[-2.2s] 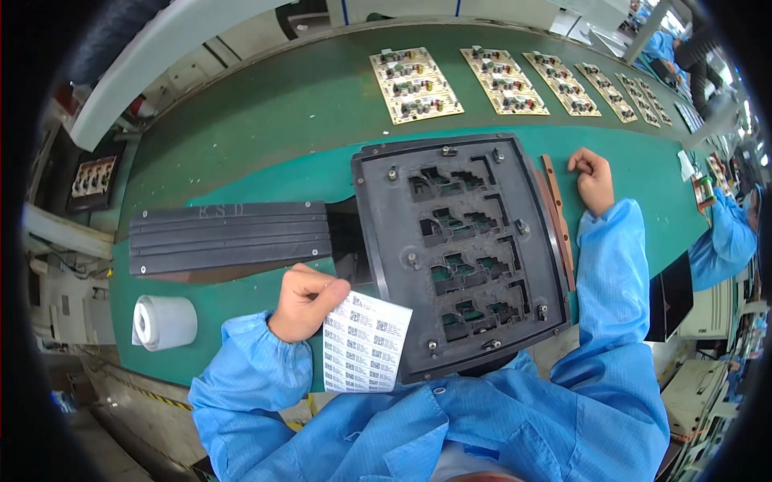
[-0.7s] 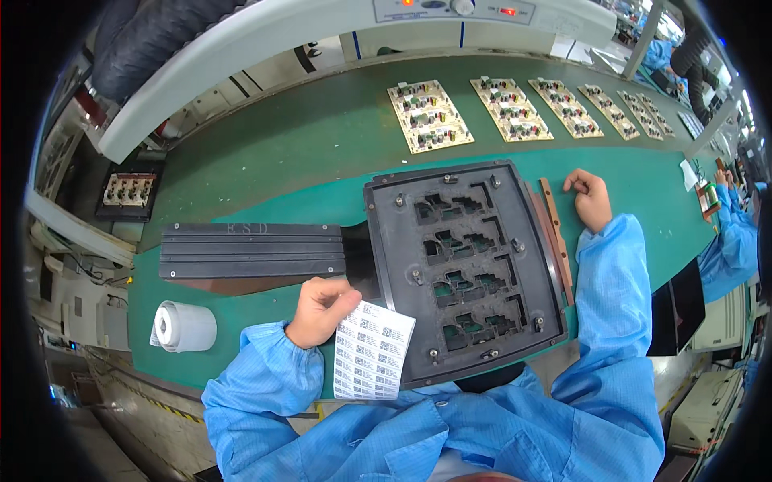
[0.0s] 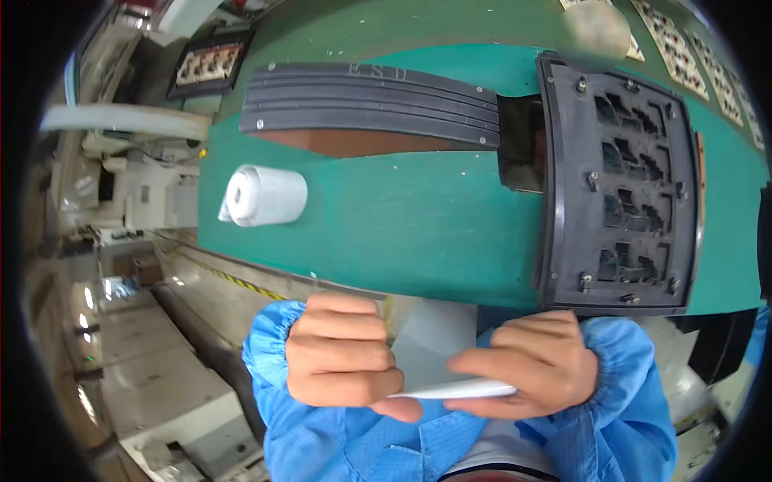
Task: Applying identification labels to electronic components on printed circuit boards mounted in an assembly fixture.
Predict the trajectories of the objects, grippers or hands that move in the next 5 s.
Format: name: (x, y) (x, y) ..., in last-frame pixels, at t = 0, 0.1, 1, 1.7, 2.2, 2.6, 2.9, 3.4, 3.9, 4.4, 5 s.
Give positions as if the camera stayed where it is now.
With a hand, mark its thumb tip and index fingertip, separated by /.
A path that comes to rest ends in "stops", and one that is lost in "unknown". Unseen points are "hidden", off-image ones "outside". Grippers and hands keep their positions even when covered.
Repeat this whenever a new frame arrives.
sheet of QR labels: (444, 368) (425, 352) (378, 290) (379, 280) (386, 298) (482, 375) (534, 389) (631, 273) (600, 251) (593, 272) (585, 282)
black fixture tray with circuit boards: (209, 65) (209, 65) (209, 65) (243, 51) (434, 31) (670, 186) (644, 202) (629, 186) stops
brown hold-down strip: hidden hidden hidden hidden (470, 14) (681, 201) (646, 218) (684, 249) stops
small QR code label: hidden hidden hidden hidden hidden hidden hidden (649, 205) (648, 197) (648, 110) (671, 146)
small QR code label: hidden hidden hidden hidden hidden hidden hidden (620, 163) (597, 161) (596, 159) (651, 182)
left hand: (421, 412)/(397, 374) (392, 388)/(372, 345) (224, 105)/(217, 108) (206, 75)/(211, 76) (169, 114)/(207, 90) (493, 249)/(491, 154) (535, 314)/(542, 256) (618, 215)/(604, 172) (589, 188)/(538, 186) (594, 173)/(570, 201) (591, 220)/(526, 213)
right hand: (460, 396)/(476, 362) (433, 384)/(444, 360) (420, 307)/(422, 298) (407, 300)/(413, 286) (413, 309)/(417, 295) (498, 411)/(498, 397) (540, 417)/(554, 402) (653, 262)/(669, 248) (670, 225)/(672, 210) (651, 213)/(683, 158) (639, 283)/(693, 163)

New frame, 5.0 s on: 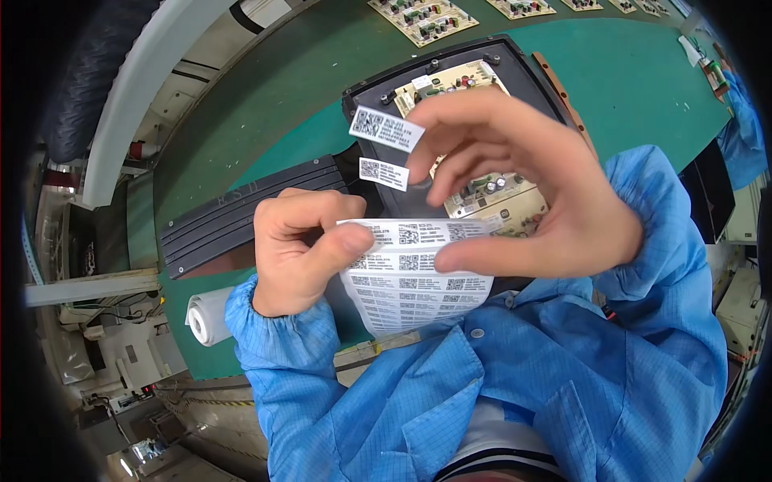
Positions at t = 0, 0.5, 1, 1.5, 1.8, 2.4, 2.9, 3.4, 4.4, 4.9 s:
sheet of QR labels: (416, 275) (418, 268) (429, 273) (388, 325) (395, 314) (396, 312) stops
small QR code label: (386, 129) (412, 101) (479, 39) (448, 100) (483, 135) (473, 142) (458, 90) (447, 95) (447, 66) hidden
small QR code label: (384, 174) (430, 188) (463, 109) (486, 109) (495, 109) (486, 115) hidden hidden (478, 109) (476, 108)
small QR code label: hidden (467, 210) (483, 191) (489, 152) (515, 163) (515, 168) (525, 116) (518, 128) (502, 152) (502, 152)
small QR code label: hidden (418, 218) (427, 219) (502, 194) (523, 202) (518, 202) (526, 200) stops
left hand: (372, 232)/(341, 253) (376, 238)/(350, 239) (392, 230)/(368, 246) (371, 297)/(357, 288) (369, 284)/(357, 282) (371, 280)/(362, 283) (369, 280)/(361, 281) (370, 278)/(364, 280) (374, 273)/(362, 278) (375, 274)/(363, 277)
right hand: (457, 248)/(415, 121) (470, 248)/(434, 112) (509, 194)/(500, 47) (518, 175)/(473, 108) (534, 190)/(496, 137) (531, 188)/(477, 139) (535, 169)/(498, 93) (505, 137)/(477, 88) (475, 100)/(467, 62) (460, 79)/(476, 50)

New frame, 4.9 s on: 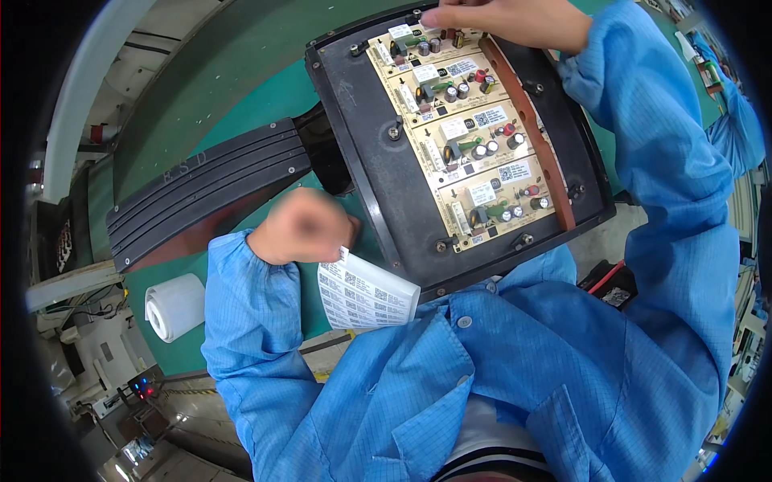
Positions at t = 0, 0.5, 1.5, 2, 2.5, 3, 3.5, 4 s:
right hand: (444, 34)/(464, 7) (433, 26)/(465, 25) outside (396, 79)/(386, 38) (415, 81)/(394, 40) (438, 187)/(419, 104) (534, 86)/(530, 30) (574, 193)/(559, 84)

